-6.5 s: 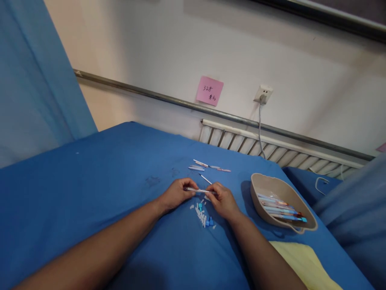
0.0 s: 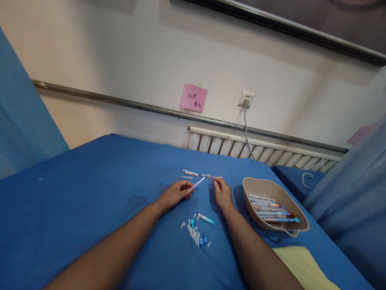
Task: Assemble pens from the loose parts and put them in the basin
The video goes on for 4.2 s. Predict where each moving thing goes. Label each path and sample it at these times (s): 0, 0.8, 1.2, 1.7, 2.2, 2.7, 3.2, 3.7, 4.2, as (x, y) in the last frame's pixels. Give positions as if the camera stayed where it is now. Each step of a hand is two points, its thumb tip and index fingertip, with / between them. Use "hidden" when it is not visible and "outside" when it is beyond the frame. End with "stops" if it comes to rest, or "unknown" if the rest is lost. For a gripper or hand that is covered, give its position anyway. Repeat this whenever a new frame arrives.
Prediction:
white pen refill with dark tip: (198, 182) (187, 173) (186, 173) (177, 167) (176, 168) (179, 168) (188, 190) (195, 202) hidden
translucent pen front barrel: (194, 187) (182, 182) (182, 182) (174, 176) (173, 176) (175, 177) (181, 197) (182, 205) (183, 211)
turquoise pen rear barrel: (206, 219) (206, 219) (206, 219) (206, 219) (206, 219) (206, 219) (206, 202) (206, 202) (196, 213)
left hand: (195, 190)/(195, 189) (186, 180)/(186, 179) (186, 181)/(186, 178) (176, 175)/(177, 172) (175, 174)/(175, 171) (178, 175)/(178, 172) (184, 199)/(182, 195) (187, 207)/(190, 205) (190, 212)/(192, 211)
right hand: (215, 181)/(212, 180) (213, 179)/(211, 171) (211, 181)/(209, 176) (220, 176)/(218, 174) (225, 176)/(223, 173) (212, 188)/(210, 187) (208, 200)/(206, 201) (210, 201)/(205, 200) (203, 211)/(198, 211)

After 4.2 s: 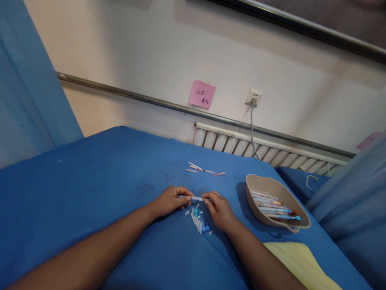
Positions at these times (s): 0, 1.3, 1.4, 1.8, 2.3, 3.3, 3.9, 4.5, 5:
translucent pen front barrel: (188, 197) (195, 196) (197, 199) (190, 201) (187, 174) (190, 198) (195, 203) (198, 193) (195, 188)
turquoise pen rear barrel: (200, 199) (207, 199) (207, 200) (205, 202) (194, 167) (202, 194) (207, 202) (207, 189) (202, 183)
left hand: (193, 200)/(195, 200) (195, 194)/(195, 197) (196, 197)/(193, 199) (198, 204)/(199, 205) (185, 180)/(187, 182) (196, 207)/(192, 207) (199, 211)/(200, 210) (199, 195)/(198, 202) (196, 189)/(196, 196)
right hand: (205, 201)/(200, 201) (206, 201)/(202, 201) (205, 201)/(202, 201) (203, 203)/(200, 200) (201, 207)/(194, 204) (206, 200)/(205, 200) (206, 200)/(204, 200) (214, 188)/(213, 187) (213, 189)/(211, 190)

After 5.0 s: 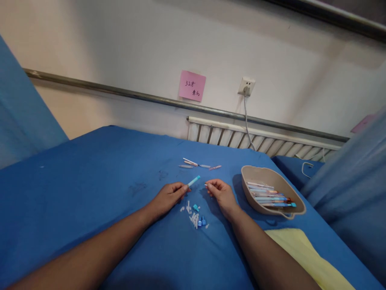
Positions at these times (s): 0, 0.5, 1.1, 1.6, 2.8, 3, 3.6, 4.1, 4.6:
translucent pen front barrel: (189, 185) (189, 182) (189, 184) (189, 184) (192, 194) (192, 193) (189, 183) (191, 191) (192, 192)
turquoise pen rear barrel: (195, 179) (195, 176) (195, 177) (196, 177) (202, 188) (201, 188) (195, 176) (200, 185) (202, 186)
small white pen part: (206, 184) (199, 198) hidden hidden hidden hidden hidden hidden hidden
small white pen plunger: hidden hidden (192, 203) hidden (208, 186) (206, 186) (199, 171) (206, 182) (208, 182)
turquoise pen top: (196, 208) (196, 208) (196, 208) (196, 208) (196, 208) (196, 208) (196, 208) (213, 180) (210, 181)
left hand: (190, 186)/(191, 193) (189, 185)/(190, 191) (190, 186)/(191, 192) (190, 185)/(190, 193) (193, 196)/(193, 201) (193, 195)/(193, 202) (189, 187)/(190, 192) (193, 195)/(192, 199) (193, 196)/(193, 200)
right hand: (207, 185)/(206, 185) (202, 198)/(200, 197) (197, 204)/(195, 204) (195, 203)/(191, 202) (209, 182)/(208, 184) (207, 184)/(207, 186) (201, 200)/(206, 200) (214, 179)/(212, 178) (213, 181)/(212, 178)

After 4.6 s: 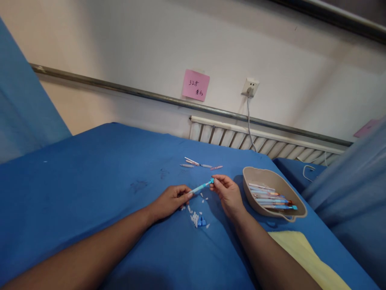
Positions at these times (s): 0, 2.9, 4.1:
left hand: (195, 195)/(194, 199) (216, 185)/(220, 182) (191, 162)/(194, 157)
right hand: (215, 181)/(214, 178) (206, 178)/(205, 178) (207, 184)/(204, 184)

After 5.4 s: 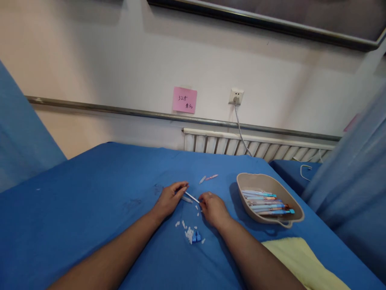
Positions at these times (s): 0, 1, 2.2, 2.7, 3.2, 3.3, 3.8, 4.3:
white pen refill with dark tip: (192, 197) (209, 186) (206, 195) (211, 188) (211, 188) (211, 188) (206, 190) (197, 195)
left hand: (187, 188)/(189, 185) (183, 200)/(187, 195) (187, 198)/(188, 197) (189, 198)/(187, 197) (190, 199)/(188, 198) (190, 199)/(188, 198) (192, 200)/(190, 199) (190, 200)/(192, 200)
right hand: (203, 204)/(199, 201) (206, 195)/(208, 185) (210, 187)/(212, 184) (218, 182)/(219, 183) (219, 181)/(219, 183) (219, 182)/(220, 183) (215, 184)/(214, 184) (203, 192)/(199, 197)

